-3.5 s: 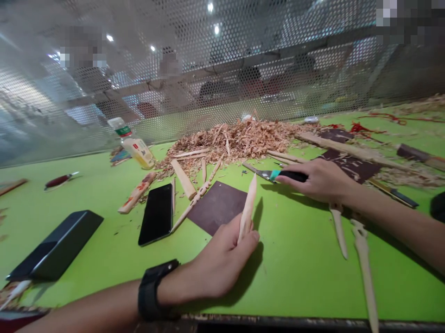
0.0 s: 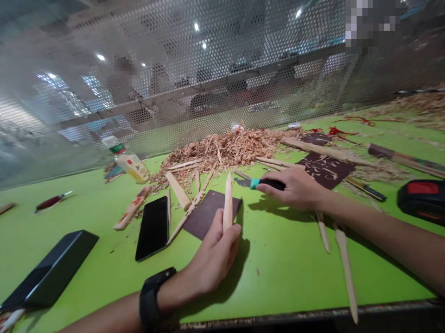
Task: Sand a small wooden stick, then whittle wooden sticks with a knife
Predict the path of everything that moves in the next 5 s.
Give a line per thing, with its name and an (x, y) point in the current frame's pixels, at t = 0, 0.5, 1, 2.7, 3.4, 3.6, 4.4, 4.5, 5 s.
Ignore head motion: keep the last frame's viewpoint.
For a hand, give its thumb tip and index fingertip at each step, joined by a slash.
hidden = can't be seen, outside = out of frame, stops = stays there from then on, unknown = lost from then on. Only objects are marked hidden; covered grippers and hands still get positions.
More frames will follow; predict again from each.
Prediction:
pointed wooden stick: (228, 208) (230, 209) (232, 210) hidden (236, 210) (233, 209) (231, 211) (238, 216) (231, 213)
black and teal knife: (261, 184) (254, 206) (263, 176) (255, 205) (267, 178) (260, 186) (256, 206) (263, 181) (254, 196)
left hand: (244, 224)/(238, 226) (242, 225)/(243, 217) (245, 224)/(243, 230) unknown
right hand: (255, 189)/(257, 188) (249, 215)/(250, 212) (259, 179)/(260, 178) (251, 213)/(254, 212) (261, 180)/(262, 178) (254, 188)/(256, 187) (254, 208)/(252, 205) (260, 190)/(257, 188) (250, 203)/(252, 200)

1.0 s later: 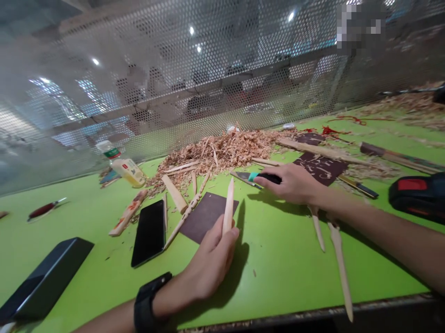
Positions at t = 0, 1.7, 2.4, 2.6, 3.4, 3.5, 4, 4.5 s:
black and teal knife: (259, 178) (252, 207) (263, 179) (256, 187) (253, 207) (259, 182) (250, 198) (257, 196)
right hand: (254, 181)/(257, 179) (248, 215)/(251, 214) (257, 182)/(258, 179) (250, 190)/(253, 188) (250, 210)/(249, 206) (256, 191)/(254, 189) (247, 204)/(248, 202) (250, 204)/(251, 201)

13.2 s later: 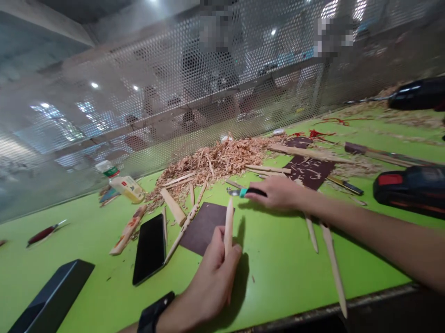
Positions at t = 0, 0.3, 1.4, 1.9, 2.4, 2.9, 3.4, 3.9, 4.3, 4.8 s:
pointed wooden stick: (229, 235) (227, 234) (221, 232) (222, 231) (222, 229) (223, 232) (226, 233) (224, 230) (224, 229) (227, 224)
black and teal knife: (249, 192) (248, 199) (243, 223) (244, 214) (246, 203) (246, 216) (253, 189) (249, 207) (248, 203) (262, 173)
right hand: (246, 200)/(253, 202) (243, 201)/(249, 204) (238, 227)/(246, 228) (240, 212)/(247, 211) (241, 206)/(245, 203) (240, 224)/(246, 221) (246, 196)/(252, 195) (243, 211)/(252, 211) (243, 211)/(251, 206) (254, 179)/(260, 180)

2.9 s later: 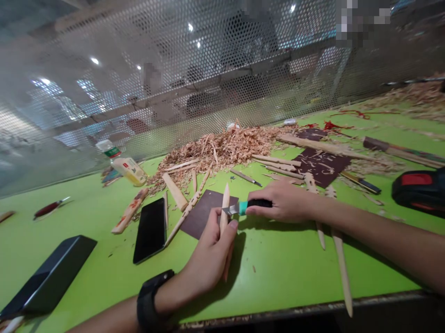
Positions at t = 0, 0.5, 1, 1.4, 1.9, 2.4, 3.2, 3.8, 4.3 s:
pointed wooden stick: (225, 220) (228, 221) (226, 218) (226, 217) (229, 212) (224, 214) (223, 213) (227, 219) (225, 217)
black and teal knife: (249, 205) (258, 179) (253, 197) (252, 193) (269, 163) (251, 196) (250, 199) (253, 184) (250, 195)
left hand: (239, 217)/(235, 221) (244, 223)/(238, 227) (245, 219)/(239, 219) (242, 218)/(237, 222) (236, 216)/(234, 231) (239, 213)/(235, 219) (233, 213)/(231, 229) (239, 220)/(236, 230) (240, 215)/(234, 223)
right hand: (243, 213)/(248, 211) (251, 186)/(256, 186) (247, 201)/(254, 201) (247, 200)/(254, 196) (261, 169)/(266, 171) (245, 203)/(253, 202) (244, 204)/(252, 206) (250, 192)/(256, 191) (243, 201)/(252, 203)

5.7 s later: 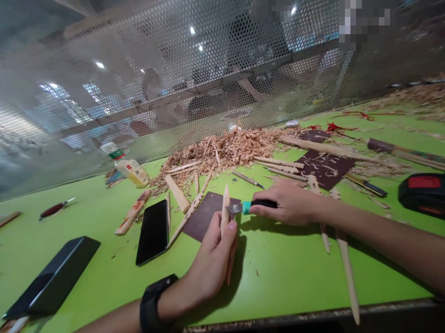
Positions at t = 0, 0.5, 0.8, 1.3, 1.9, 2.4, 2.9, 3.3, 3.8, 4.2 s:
pointed wooden stick: (225, 220) (225, 221) (225, 222) (226, 223) (232, 229) (223, 221) (222, 221) (232, 231) (225, 221) (226, 223)
black and teal knife: (252, 205) (252, 197) (257, 182) (251, 210) (261, 183) (250, 204) (249, 213) (262, 179) (251, 208) (251, 209)
right hand: (246, 210)/(256, 213) (250, 201)/(257, 201) (252, 184)/(259, 188) (245, 216)/(256, 219) (255, 188)/(261, 188) (245, 207)/(254, 209) (244, 219)/(251, 218) (254, 184)/(261, 187) (245, 213)/(254, 215) (247, 216)/(254, 213)

